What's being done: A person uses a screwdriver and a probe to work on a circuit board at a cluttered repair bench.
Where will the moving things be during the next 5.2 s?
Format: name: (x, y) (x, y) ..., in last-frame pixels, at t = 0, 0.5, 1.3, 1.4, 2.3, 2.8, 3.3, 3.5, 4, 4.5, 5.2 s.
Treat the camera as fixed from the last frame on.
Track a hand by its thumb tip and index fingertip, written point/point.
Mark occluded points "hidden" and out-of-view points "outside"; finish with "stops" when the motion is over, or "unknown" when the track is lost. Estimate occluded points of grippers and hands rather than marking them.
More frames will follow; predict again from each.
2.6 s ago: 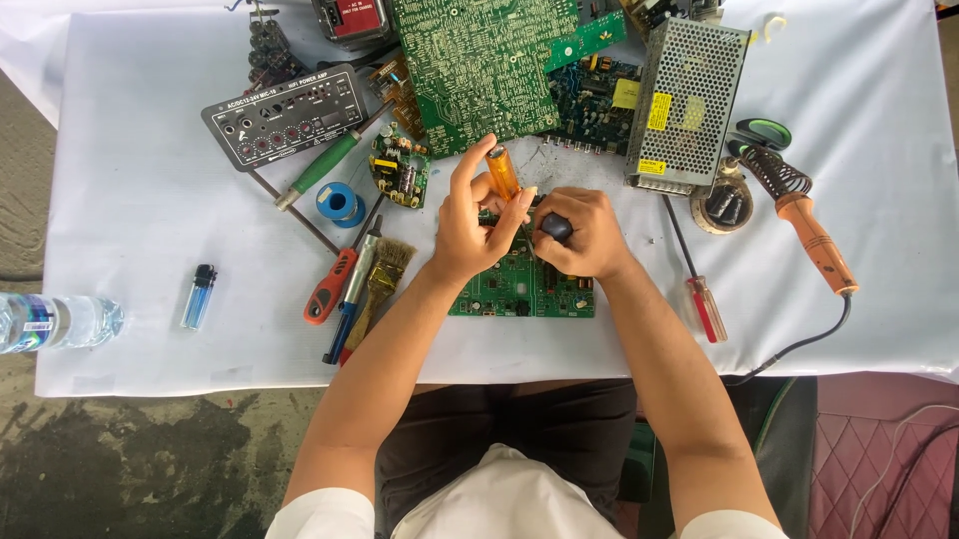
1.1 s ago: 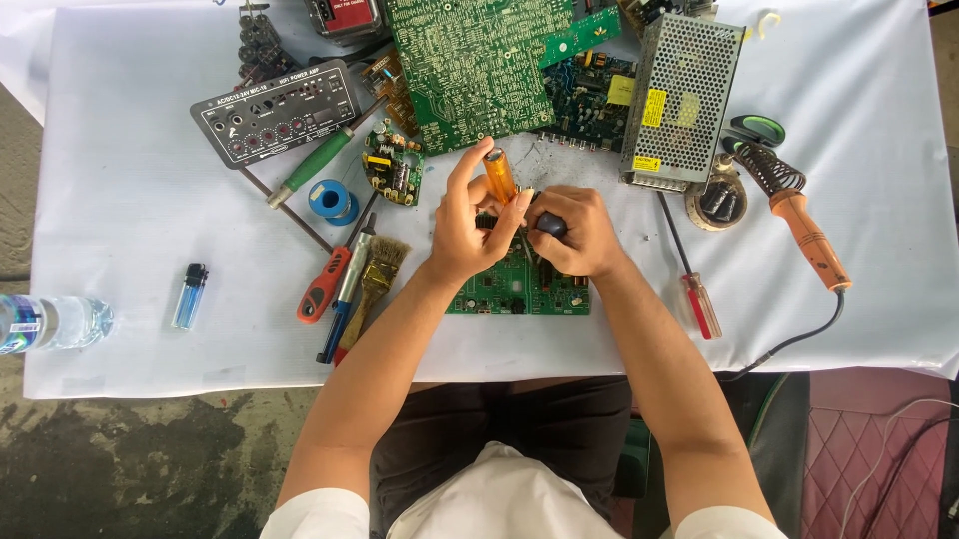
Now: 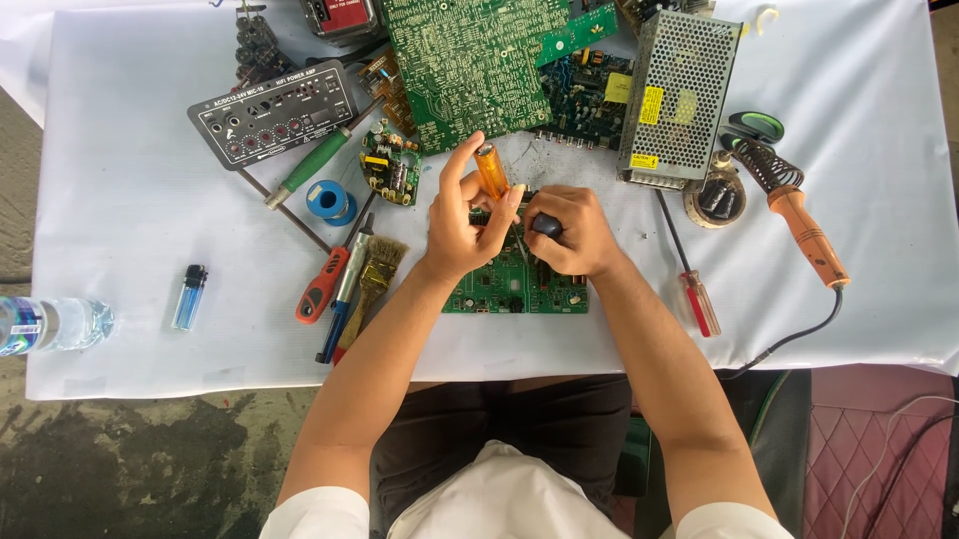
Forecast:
orange-handled screwdriver: (494, 180) (495, 179) (490, 184) (487, 184) (481, 173) (478, 178) (475, 184) (475, 185) (476, 185) (478, 184) (392, 307)
stubby blue-gray screwdriver: (545, 226) (547, 224) (561, 204) (564, 200) (558, 182) (541, 184) (544, 187) (544, 189) (546, 188) (548, 189) (673, 191)
left hand: (515, 193)/(476, 136) (515, 195)/(476, 139) (513, 194)/(472, 147) (510, 194)/(466, 148) (489, 182)/(464, 134) (486, 186)/(467, 143) (487, 191)/(464, 147) (487, 191)/(464, 149) (487, 193)/(465, 150) (486, 194)/(464, 151) (418, 312)/(387, 287)
right hand: (528, 232)/(527, 234) (528, 230)/(528, 235) (542, 200)/(540, 209) (547, 196)/(545, 202) (535, 166)/(532, 162) (517, 179)/(521, 169) (517, 180)/(526, 173) (519, 180)/(526, 178) (523, 179)/(527, 182) (527, 176)/(528, 180) (667, 180)/(666, 174)

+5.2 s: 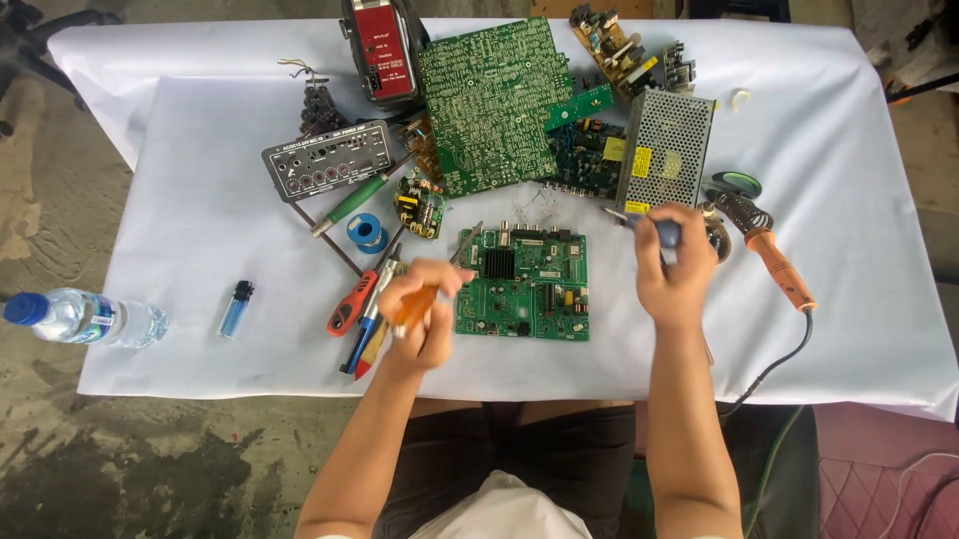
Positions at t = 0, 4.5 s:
orange-handled screwdriver: (421, 301) (437, 317)
stubby blue-gray screwdriver: (659, 231) (603, 282)
left hand: (441, 309)/(419, 283) (451, 368)/(448, 328)
right hand: (654, 221)/(653, 216) (729, 342)/(734, 332)

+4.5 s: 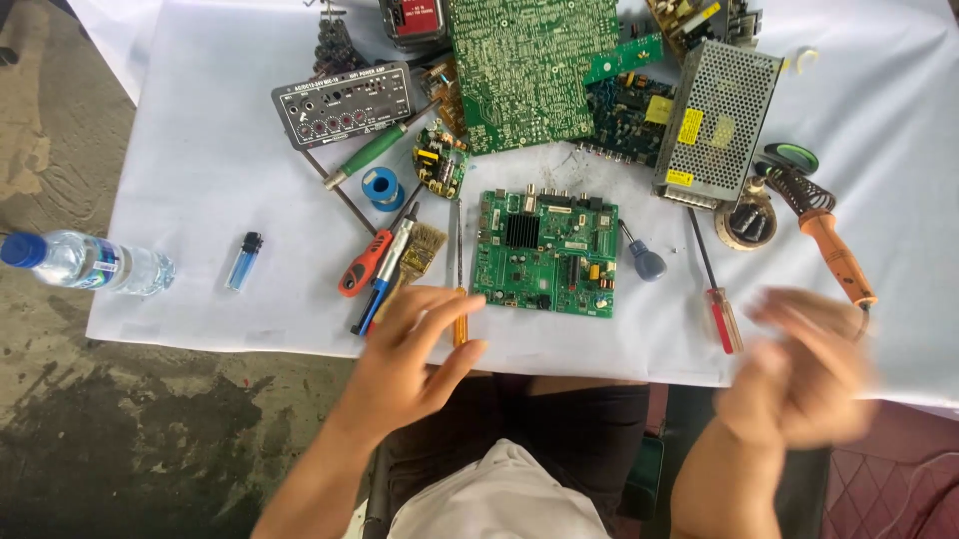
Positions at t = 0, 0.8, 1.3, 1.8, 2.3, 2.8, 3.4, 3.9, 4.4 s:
orange-handled screwdriver: (460, 296) (438, 279) (478, 135) (486, 149) (511, 166) (528, 177) (524, 181) (531, 182) (533, 185)
stubby blue-gray screwdriver: (643, 258) (653, 263) (711, 228) (611, 184) (617, 187) (609, 187) stops
left hand: (475, 352)/(472, 308) (442, 289)/(423, 279) (491, 141)/(503, 130) (509, 153)/(497, 126) (532, 173)/(521, 147) (545, 183)/(538, 151) (545, 188)/(533, 150) (556, 190)/(542, 151) (556, 194)/(547, 154)
right hand: (787, 330)/(794, 319) (639, 270)/(662, 251) (700, 235)/(712, 207) (604, 183)/(595, 177) (599, 193)/(597, 182) (589, 197)/(588, 181) stops

